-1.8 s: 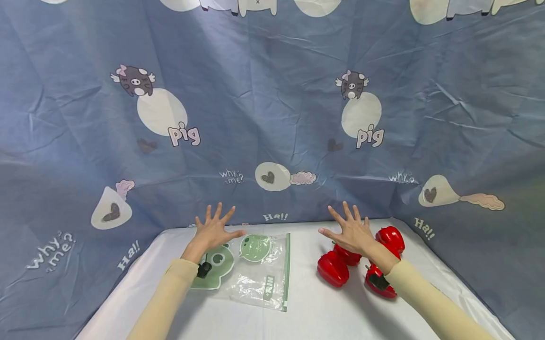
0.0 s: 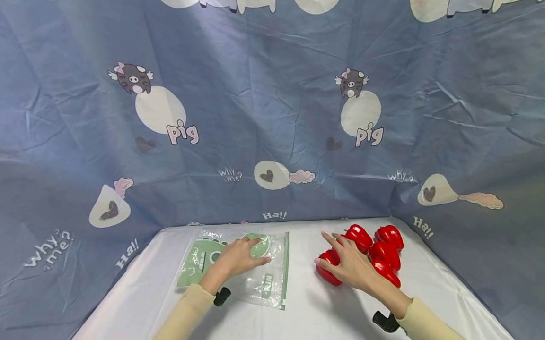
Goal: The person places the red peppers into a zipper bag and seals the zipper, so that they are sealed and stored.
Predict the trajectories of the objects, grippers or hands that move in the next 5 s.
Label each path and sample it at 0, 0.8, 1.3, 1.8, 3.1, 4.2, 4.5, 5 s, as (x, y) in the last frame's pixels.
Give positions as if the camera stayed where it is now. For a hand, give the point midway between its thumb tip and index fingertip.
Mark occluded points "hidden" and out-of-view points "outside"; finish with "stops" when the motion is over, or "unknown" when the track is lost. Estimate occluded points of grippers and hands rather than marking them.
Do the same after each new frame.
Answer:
clear zipper bag with green dinosaur print: (234, 265) (234, 265) (234, 265) (234, 263) (231, 255) (234, 250) stops
left hand: (259, 248) (267, 272) (279, 278) (272, 281) (248, 260) (243, 256) (244, 255) (239, 250)
right hand: (313, 247) (327, 259) (332, 266) stops

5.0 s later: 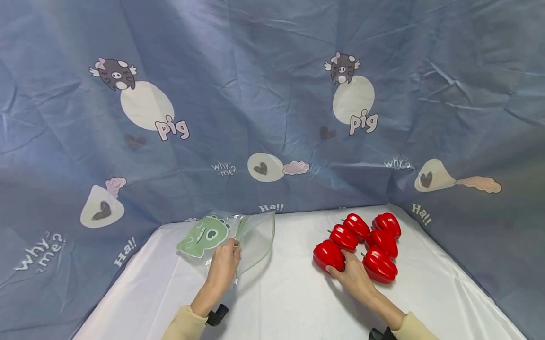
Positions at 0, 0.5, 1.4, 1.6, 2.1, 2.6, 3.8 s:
left hand: (233, 245) (230, 240) (246, 251) (246, 250) (248, 252) (254, 255) (253, 257)

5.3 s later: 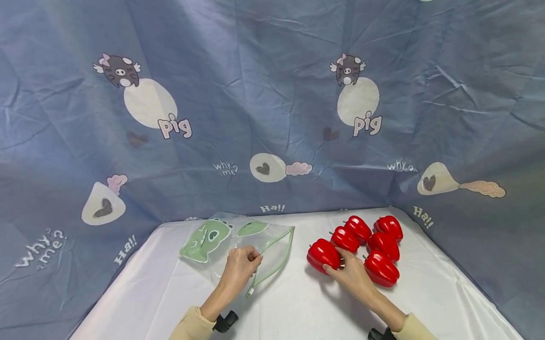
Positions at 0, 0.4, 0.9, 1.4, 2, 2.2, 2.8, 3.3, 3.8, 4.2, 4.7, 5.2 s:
red bell pepper: (324, 256) (312, 253) (300, 256) (293, 261) (287, 267) (284, 269) (275, 271) (272, 270) (269, 272) (268, 271) (263, 271) (255, 270)
left hand: (256, 258) (256, 259) (258, 260) (261, 264) (265, 266) (266, 267) (267, 268) (267, 269) (269, 271) stops
right hand: (324, 257) (313, 255) (300, 257) (293, 262) (284, 266) (281, 267) (269, 271) (269, 271) (269, 273) (268, 272) (266, 273) (261, 274)

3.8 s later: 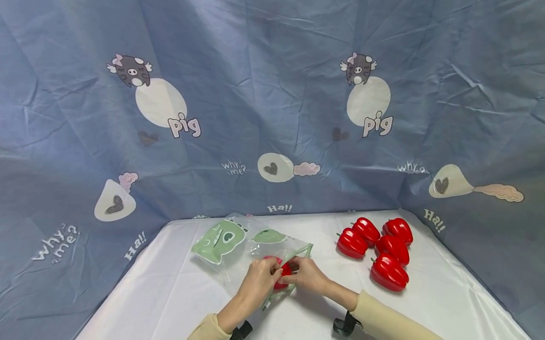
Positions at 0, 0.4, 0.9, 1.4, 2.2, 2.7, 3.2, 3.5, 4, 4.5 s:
red bell pepper: (276, 272) (274, 271) (270, 270) (262, 270) stops
right hand: (276, 273) (275, 273) (273, 273) (268, 274) (276, 275) (284, 277) (297, 276) (306, 277) (317, 277) (335, 273)

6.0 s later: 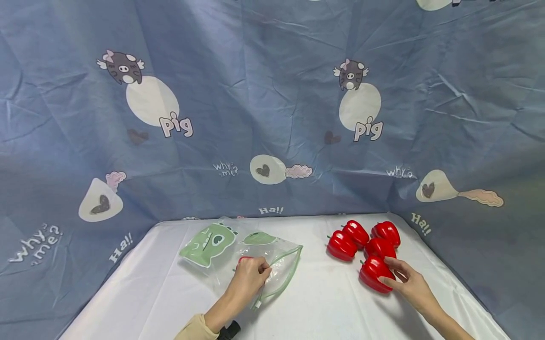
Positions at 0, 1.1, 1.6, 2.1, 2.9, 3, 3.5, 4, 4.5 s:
red bell pepper: (377, 275) (376, 275) (375, 273) (364, 269) (336, 272) (333, 273) (316, 273) (299, 277) (287, 280)
right hand: (375, 268) (375, 277) (375, 276) (365, 273) (338, 275) (334, 275) (318, 275) (301, 277) (287, 279)

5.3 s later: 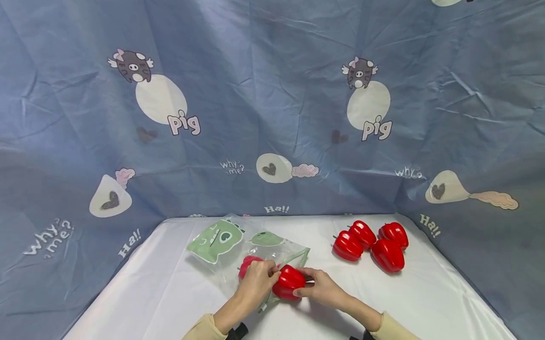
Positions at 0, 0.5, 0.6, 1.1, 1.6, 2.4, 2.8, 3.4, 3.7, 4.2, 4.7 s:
red bell pepper: (254, 270) (246, 267) (244, 266) (240, 264) (236, 262) stops
red bell pepper: (289, 282) (281, 284) (279, 283) (272, 281) (263, 275) (258, 273) stops
right hand: (288, 280) (279, 280) (277, 280) (273, 281) (267, 280) (266, 280) (272, 281) (283, 277) (293, 275) (308, 271) (321, 261)

